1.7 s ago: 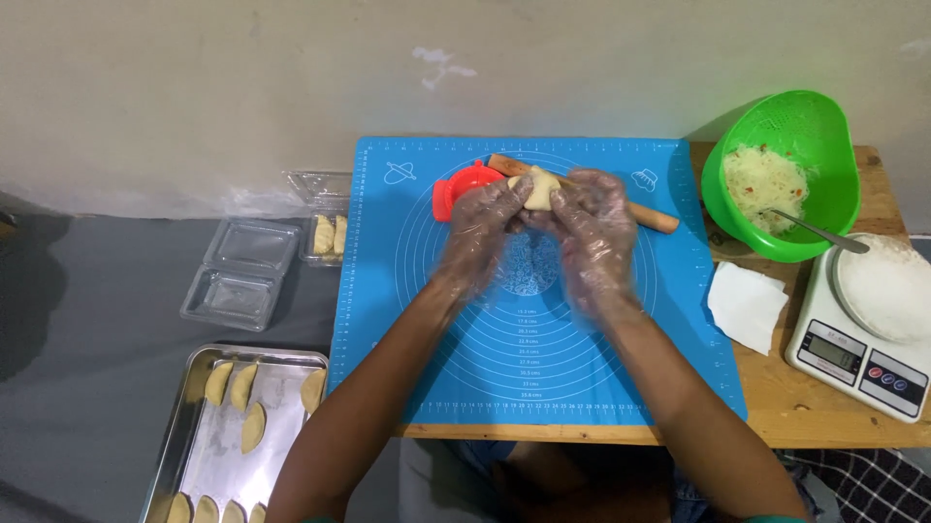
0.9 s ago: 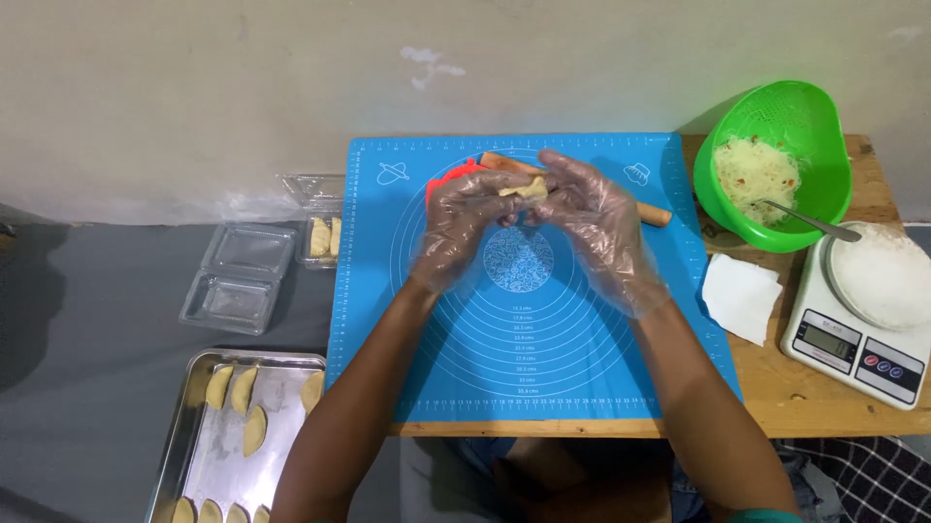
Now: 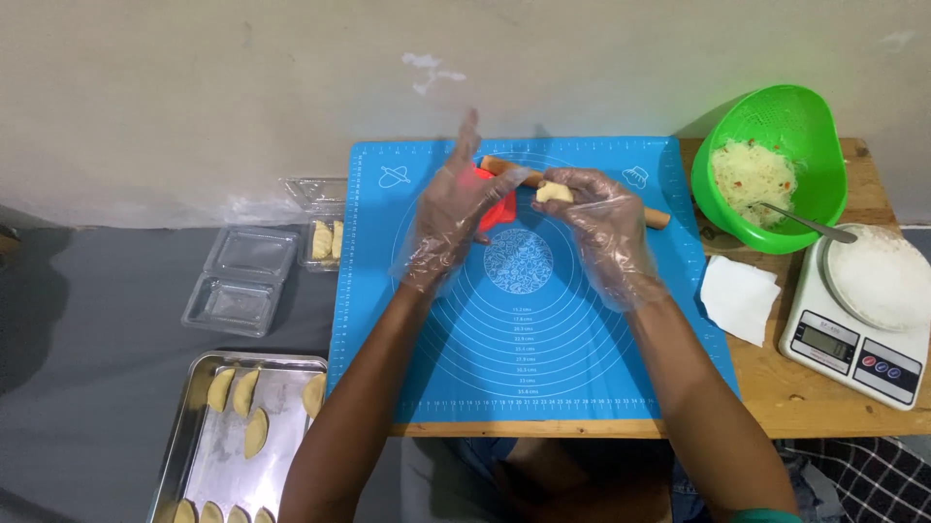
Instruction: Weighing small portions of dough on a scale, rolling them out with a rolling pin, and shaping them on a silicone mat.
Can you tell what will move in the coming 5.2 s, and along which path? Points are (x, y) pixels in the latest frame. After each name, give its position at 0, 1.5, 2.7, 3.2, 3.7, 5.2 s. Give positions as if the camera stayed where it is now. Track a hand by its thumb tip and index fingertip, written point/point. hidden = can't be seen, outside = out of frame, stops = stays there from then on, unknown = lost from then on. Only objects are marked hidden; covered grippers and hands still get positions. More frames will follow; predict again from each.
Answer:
small piece of pale dough: (553, 192) hidden hidden (512, 242) (539, 225) (535, 215)
left hand: (528, 165)/(470, 113) (503, 172)/(444, 102) (446, 141)/(409, 107) (426, 169)/(435, 140) (529, 200)/(539, 220) (529, 175)/(544, 216)
right hand: (544, 205)/(557, 173) (451, 298)/(462, 318) (427, 312)/(452, 315) (497, 256)/(498, 223) (502, 219)/(530, 187) (524, 214)/(537, 185)

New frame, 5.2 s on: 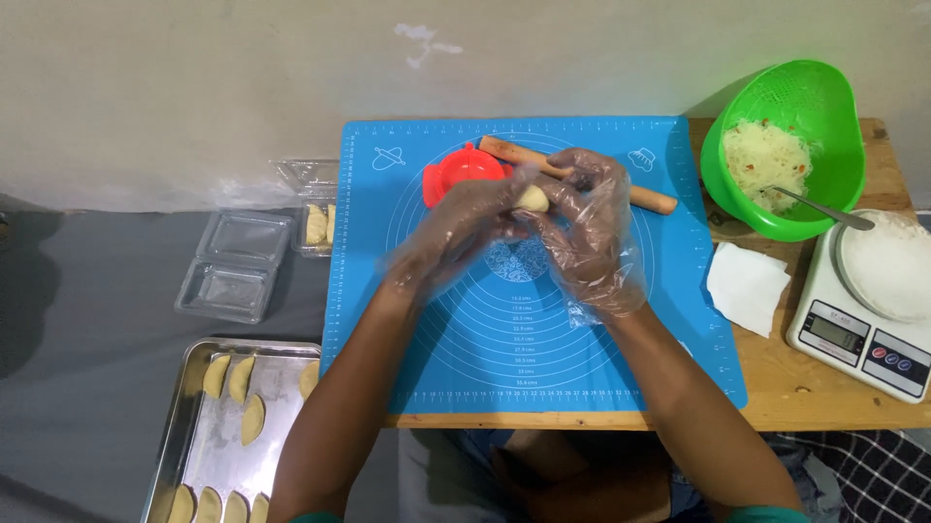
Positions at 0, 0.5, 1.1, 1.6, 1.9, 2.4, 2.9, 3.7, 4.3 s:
left hand: (526, 157)/(543, 200) (532, 179)/(535, 192) (536, 185)/(546, 180) (528, 181)/(522, 194) (522, 173)/(526, 171) (531, 180)/(528, 177) (523, 173)/(518, 171) (522, 173)/(518, 172) (546, 190)/(541, 188)
right hand: (522, 199)/(535, 168) (505, 213)/(531, 162) (516, 209)/(539, 180) (511, 200)/(531, 166) (523, 194)/(541, 169) (521, 199)/(552, 206) (521, 206)/(543, 178) (514, 211)/(536, 170) (525, 197)/(549, 190)

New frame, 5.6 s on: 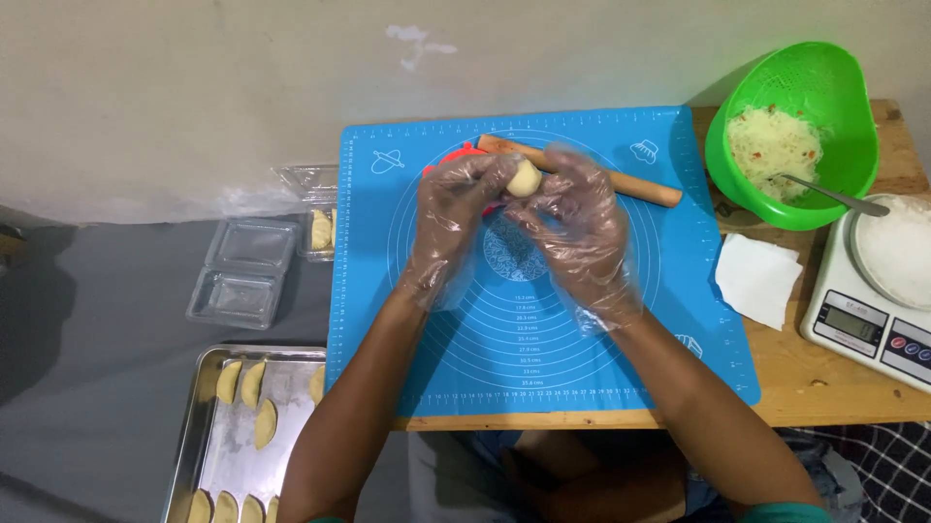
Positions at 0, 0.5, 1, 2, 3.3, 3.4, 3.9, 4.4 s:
small piece of pale dough: (524, 179) (538, 193) (522, 175) (529, 184) (515, 183) (519, 180) stops
left hand: (520, 167)/(519, 165) (541, 179)/(531, 171) (517, 159)/(511, 171) (517, 165)/(525, 175) (510, 161)/(511, 173) stops
right hand: (501, 202)/(547, 149) (520, 198)/(552, 179) (502, 195)/(538, 155) (517, 191)/(541, 181) (502, 194)/(528, 170) (502, 190)/(526, 166) (508, 185)/(530, 181) (510, 197)/(536, 167)

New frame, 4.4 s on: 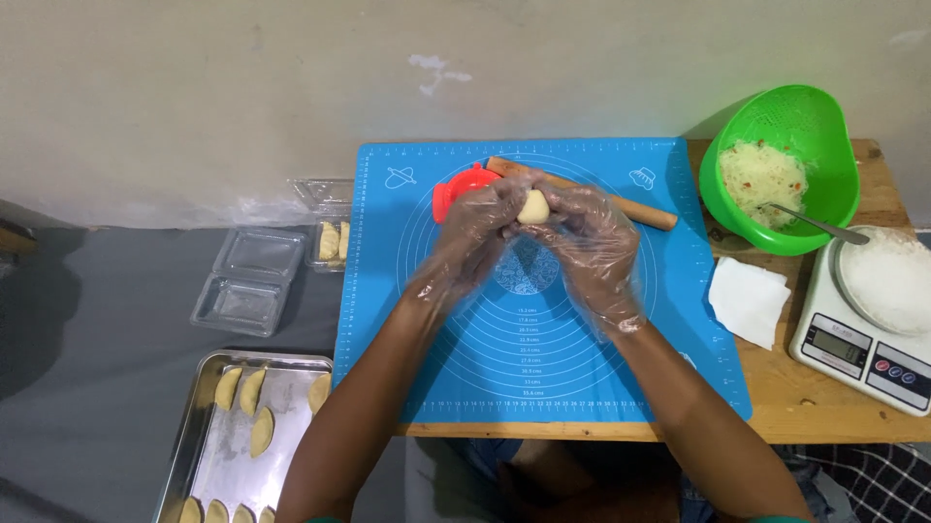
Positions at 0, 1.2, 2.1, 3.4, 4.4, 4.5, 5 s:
small piece of pale dough: (534, 208) (539, 210) (527, 212) (538, 201) (541, 206) (537, 211) (540, 229)
left hand: (522, 186)/(532, 184) (547, 184)/(542, 193) (522, 191)/(522, 200) (523, 190)/(522, 184) (568, 226)/(545, 168) (565, 230)/(548, 168) (548, 234)/(536, 177)
right hand: (521, 220)/(546, 194) (532, 206)/(549, 197) (510, 218)/(531, 198) (529, 215)/(550, 194) (525, 214)/(550, 185) (517, 234)/(543, 180) (511, 239)/(526, 199)

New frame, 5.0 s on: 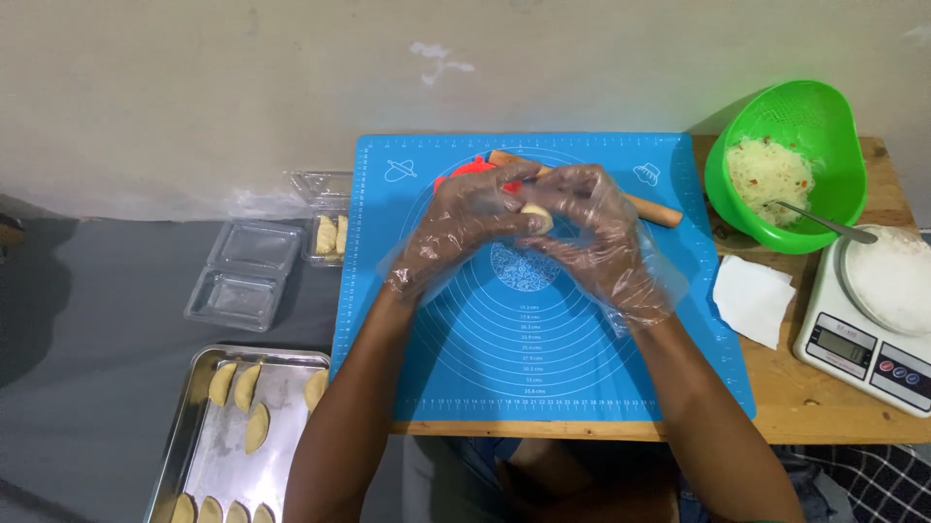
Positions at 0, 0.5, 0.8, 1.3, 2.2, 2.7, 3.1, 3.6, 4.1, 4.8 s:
small piece of pale dough: (537, 218) (536, 224) (548, 233) (542, 280) (541, 282) (541, 282) (541, 282) (541, 282) (541, 268) (543, 249)
wooden rolling pin: hidden hidden hidden hidden (581, 190) (567, 204) (557, 270) (560, 273) (566, 300) (551, 243)
left hand: (545, 223)/(533, 164) (550, 233)/(542, 166) (535, 210)/(519, 159) (509, 179)/(493, 156) (448, 196)/(434, 188) (423, 168)/(414, 159) (565, 232)/(545, 196) (559, 235)/(545, 203) (560, 282)/(549, 234) (553, 184)/(535, 147)
right hand: (508, 228)/(523, 187) (515, 228)/(524, 200) (536, 257)/(546, 228) (549, 285)/(540, 265) (596, 202)/(599, 183) (612, 219)/(602, 195) (569, 294)/(563, 272) (573, 285)/(562, 248) (595, 322)/(562, 284) (569, 211)/(558, 176)

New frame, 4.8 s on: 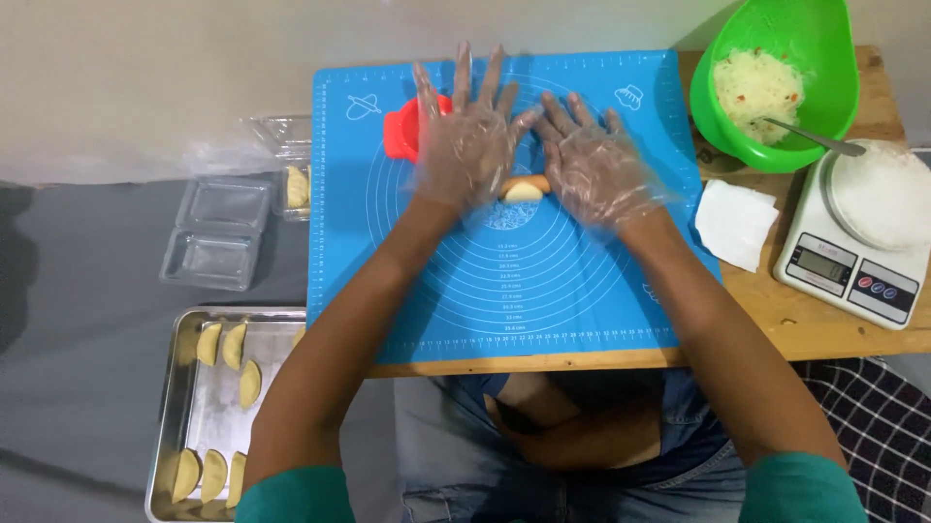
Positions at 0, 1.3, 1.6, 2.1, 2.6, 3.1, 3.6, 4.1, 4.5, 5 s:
small piece of pale dough: (524, 192) (526, 237) (523, 211) (521, 172) (523, 219) (523, 249) (514, 238) (507, 228) stops
wooden rolling pin: (532, 185) (535, 240) (531, 209) (531, 172) (534, 218) (528, 248) (535, 241) (548, 261) (521, 232) (526, 226)
left hand: (530, 119)/(510, 78) (519, 235)/(497, 193) (522, 179)/(500, 143) (524, 125)/(503, 92) (516, 212)/(505, 171) (531, 293)/(526, 223) (516, 232)/(521, 208) (504, 223)/(499, 204) (499, 184)/(482, 164) (509, 184)/(497, 148)
right hand: (548, 147)/(538, 111) (552, 248)/(547, 200) (549, 188)/(544, 147) (553, 139)/(547, 105) (550, 214)/(540, 170) (544, 266)/(545, 223) (543, 257)/(551, 236) (567, 280)/(567, 255) (536, 246)/(530, 222) (534, 235)/(526, 198)

